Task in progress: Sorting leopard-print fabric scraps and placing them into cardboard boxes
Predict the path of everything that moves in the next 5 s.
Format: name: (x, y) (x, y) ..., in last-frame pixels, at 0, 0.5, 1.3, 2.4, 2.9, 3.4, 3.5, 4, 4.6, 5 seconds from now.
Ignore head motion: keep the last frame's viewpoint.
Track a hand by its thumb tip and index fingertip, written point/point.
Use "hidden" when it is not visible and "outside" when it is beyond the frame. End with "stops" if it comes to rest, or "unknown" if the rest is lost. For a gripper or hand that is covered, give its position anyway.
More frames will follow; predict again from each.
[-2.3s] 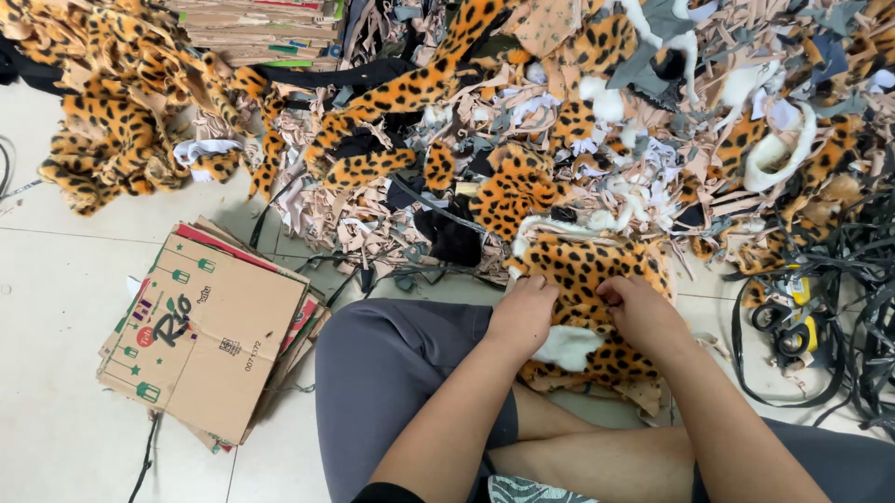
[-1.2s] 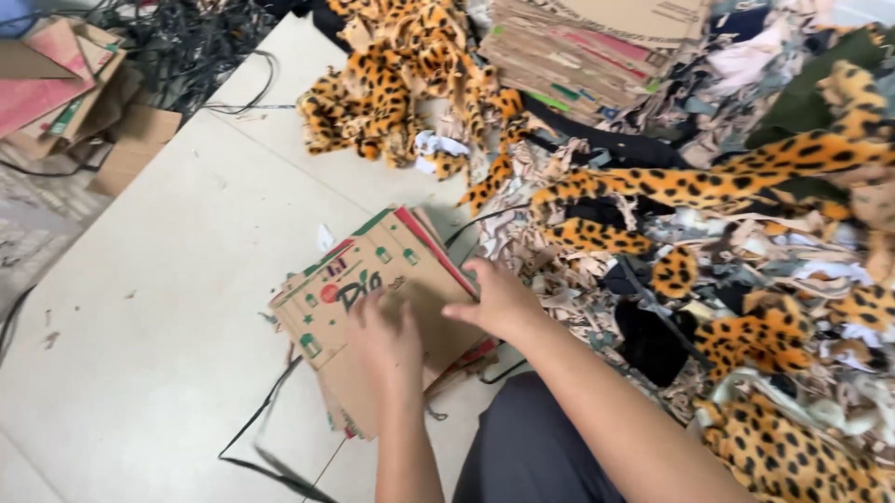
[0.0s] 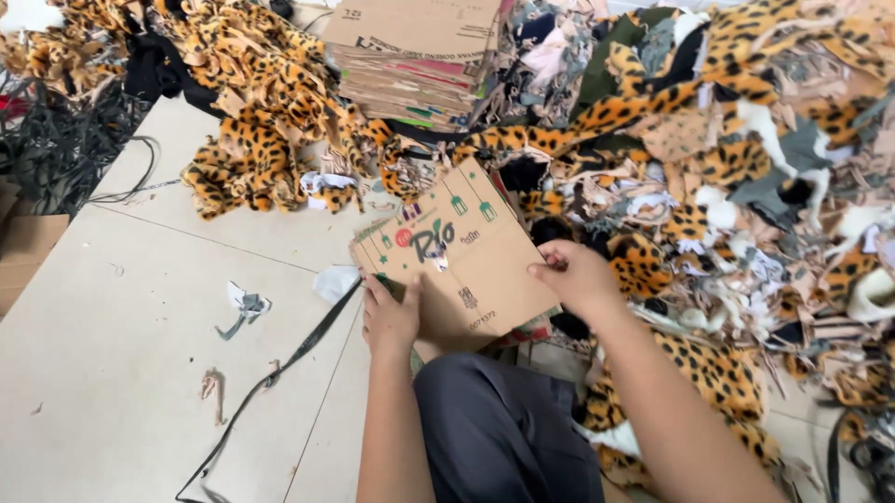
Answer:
brown Rio cardboard sheet: (454, 261) (721, 401) (672, 399) (659, 398) (673, 406) stops
notched leopard-print scrap: (633, 265) (633, 265) (633, 265) (633, 265) (633, 265) (630, 287) (664, 362) (654, 395) (684, 374) (692, 400)
left hand: (414, 275)/(370, 278) (632, 376)/(650, 364) (614, 369)/(605, 363) (659, 446)/(665, 377) (669, 419)/(656, 387) (584, 326)/(649, 350) (583, 322)/(626, 344) (651, 400)/(638, 374) (653, 386)/(643, 385) (681, 378)/(650, 361)
right hand: (531, 274)/(536, 259) (831, 428)/(820, 396) (768, 414)/(778, 385) (705, 460)/(696, 381) (720, 365)/(714, 343) (687, 344)/(681, 346) (720, 388)/(713, 367) (733, 424)/(743, 415) (745, 476)/(738, 488) (764, 391)/(759, 385)

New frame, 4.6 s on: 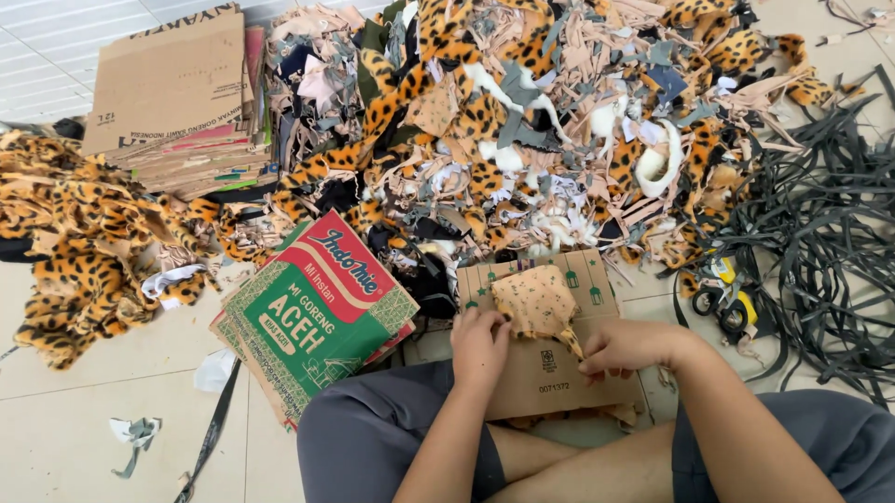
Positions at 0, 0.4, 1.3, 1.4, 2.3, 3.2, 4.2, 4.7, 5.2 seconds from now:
notched leopard-print scrap: (536, 303) (552, 322) (521, 308) (520, 308) (524, 303) (520, 298) (490, 295) stops
wide tan-backed leopard scrap: (435, 108) (435, 108) (435, 108) (435, 108) (435, 108) (441, 117) (468, 246) (536, 308) (524, 358)
left hand: (509, 327)/(502, 330) (524, 310)/(500, 306) (467, 313)/(463, 310) (466, 313)/(463, 310) (503, 315)/(499, 303) (489, 277)/(495, 270) (455, 257)/(458, 240) (488, 308)/(468, 293) (473, 345)/(466, 334)
right hand: (585, 370)/(588, 382) (583, 291)/(587, 286) (554, 291)/(551, 272) (558, 290)/(552, 271) (543, 290)/(535, 273) (470, 144)/(444, 130) (498, 274)/(484, 259) (573, 311)/(580, 287) (560, 363)/(566, 344)

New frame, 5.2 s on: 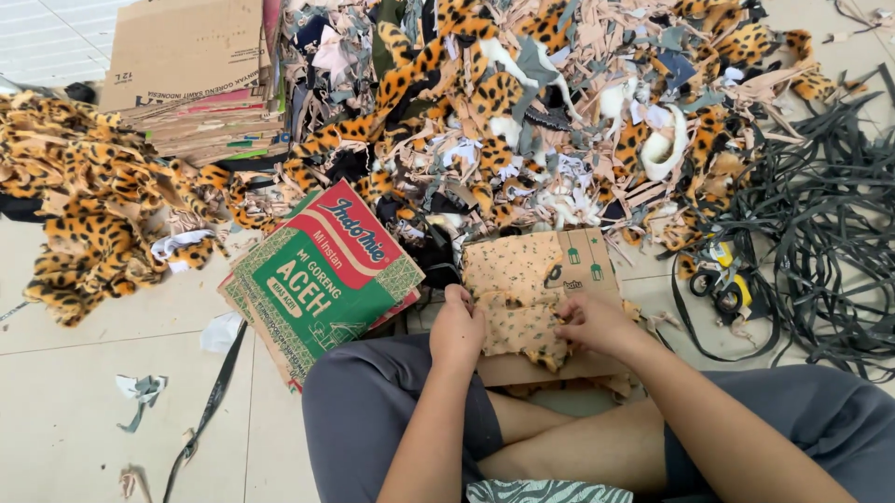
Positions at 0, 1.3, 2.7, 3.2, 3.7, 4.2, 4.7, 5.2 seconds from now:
wide tan-backed leopard scrap: (522, 327) (531, 321) (492, 311) stops
long tan-backed leopard scrap: hidden hidden (461, 112) (444, 162) (479, 200) (591, 283) (582, 279) (574, 280)
left hand: (472, 310)/(466, 301) (541, 290)/(535, 298) (472, 228)/(477, 225) (445, 207)/(449, 204) (473, 219)/(470, 197) (550, 311)/(554, 301) (577, 326)/(561, 320) (570, 303)/(562, 316)
right hand: (556, 333)/(563, 316) (534, 203)/(530, 202) (470, 118)/(471, 106) (459, 234)/(452, 233) (493, 163)/(500, 180) (611, 239)/(619, 240) (579, 220)/(585, 216) (572, 238)/(561, 240)

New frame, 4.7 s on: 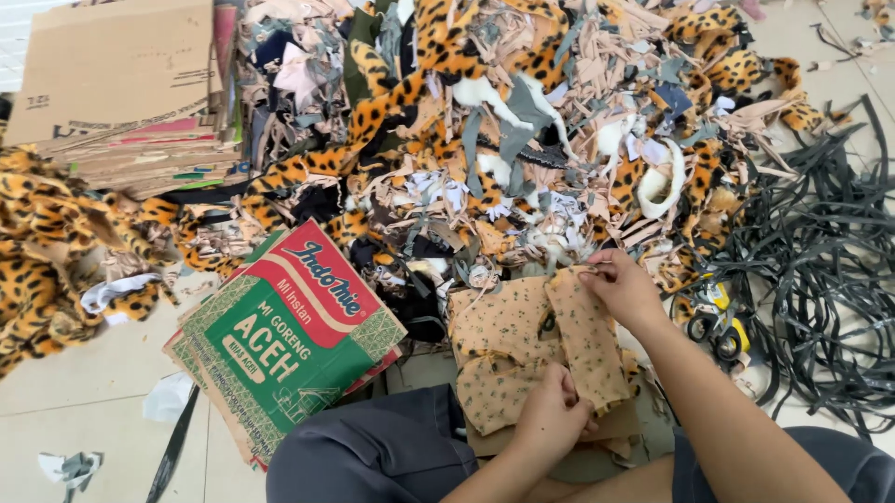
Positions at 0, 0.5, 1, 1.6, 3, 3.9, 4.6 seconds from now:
small leopard-print scrap: hidden hidden (488, 227) (503, 216) (441, 277) hidden hidden
black and gray fabric scrap: (531, 151) (531, 151) (531, 151) (531, 151) (542, 158) (457, 273) (491, 343)
left hand: (586, 399)/(569, 393) (580, 377)/(571, 391) (510, 308)/(516, 314) (477, 299)/(472, 288) (454, 284)/(435, 259) (486, 317)/(493, 284) (480, 336)/(470, 306)
right hand: (583, 273)/(589, 267) (573, 290)/(561, 289) (516, 231)/(488, 210) (528, 222)/(531, 208) (554, 166)/(566, 169) (571, 322)/(561, 306) (591, 328)/(581, 307)

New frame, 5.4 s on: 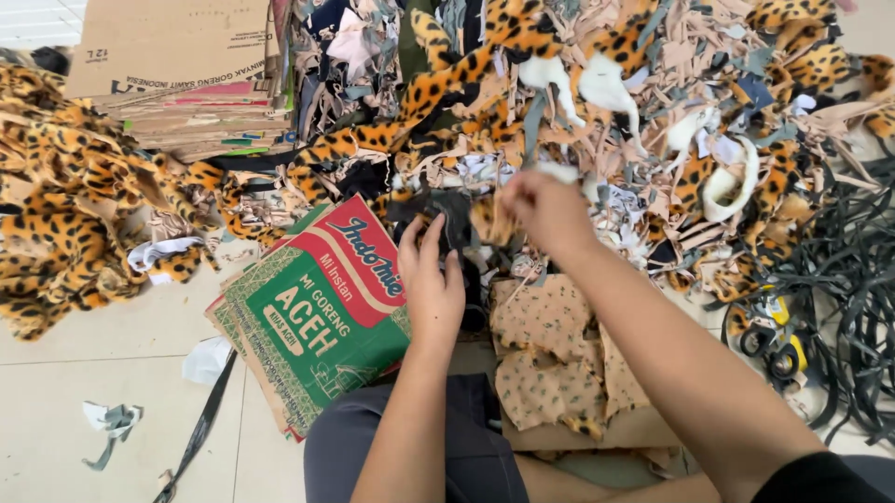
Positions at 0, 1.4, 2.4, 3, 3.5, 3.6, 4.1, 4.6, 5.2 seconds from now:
narrow leopard-print strip: (492, 219) (844, 425) (838, 469) (803, 431) (683, 362) (672, 361) (610, 328) (705, 321) (618, 316)
left hand: (454, 255)/(441, 216) (708, 384)/(724, 313) (731, 446)/(695, 363) (686, 425)/(672, 334) (590, 364)/(590, 350) (587, 346)/(577, 321) (554, 310)/(553, 303) (641, 291)/(648, 275) (539, 312)/(531, 306)
right hand: (505, 209)/(501, 207) (706, 397)/(686, 335) (758, 422)/(723, 390) (764, 415)/(728, 365) (681, 349)/(677, 340) (676, 326)/(682, 331) (659, 300)/(649, 298) (685, 339)/(636, 271) (643, 311)/(643, 287)

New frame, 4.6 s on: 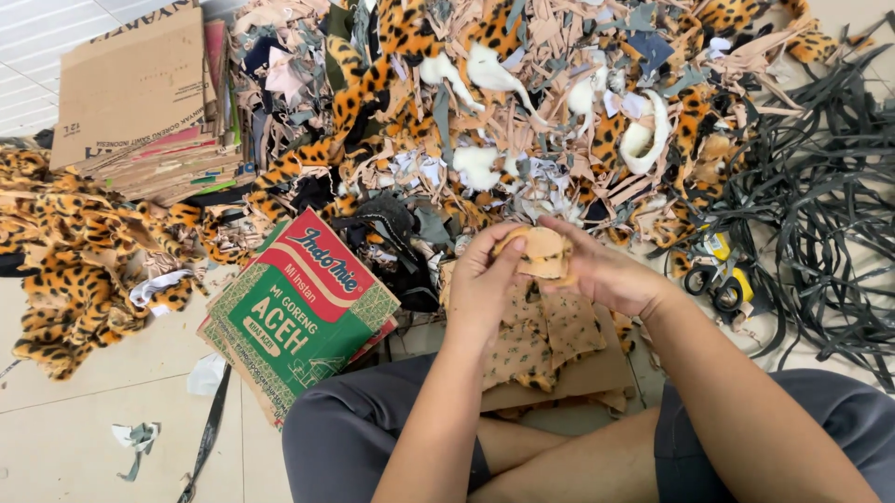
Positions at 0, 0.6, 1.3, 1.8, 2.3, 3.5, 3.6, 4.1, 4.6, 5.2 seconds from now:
narrow leopard-print strip: (540, 253) (520, 268) (518, 251) (525, 263) (523, 261) (532, 267) (540, 267) (565, 255) (532, 273) (508, 273)
left hand: (518, 241)/(524, 225) (472, 280)/(468, 276) (445, 274)/(441, 271) (446, 279)/(441, 274) (450, 280)/(445, 276) (453, 286)/(440, 272) (472, 278)/(460, 261) (559, 266)/(555, 250) (503, 293)/(507, 276) (459, 248)/(467, 244)
right hand: (555, 274)/(533, 226) (558, 262)/(563, 241) (582, 244)/(590, 227) (601, 253)/(614, 221) (592, 236)/(588, 224) (588, 257)/(582, 246) (584, 263)/(579, 251) (577, 262)/(582, 251) (567, 268)/(548, 272) (465, 207)/(466, 202)

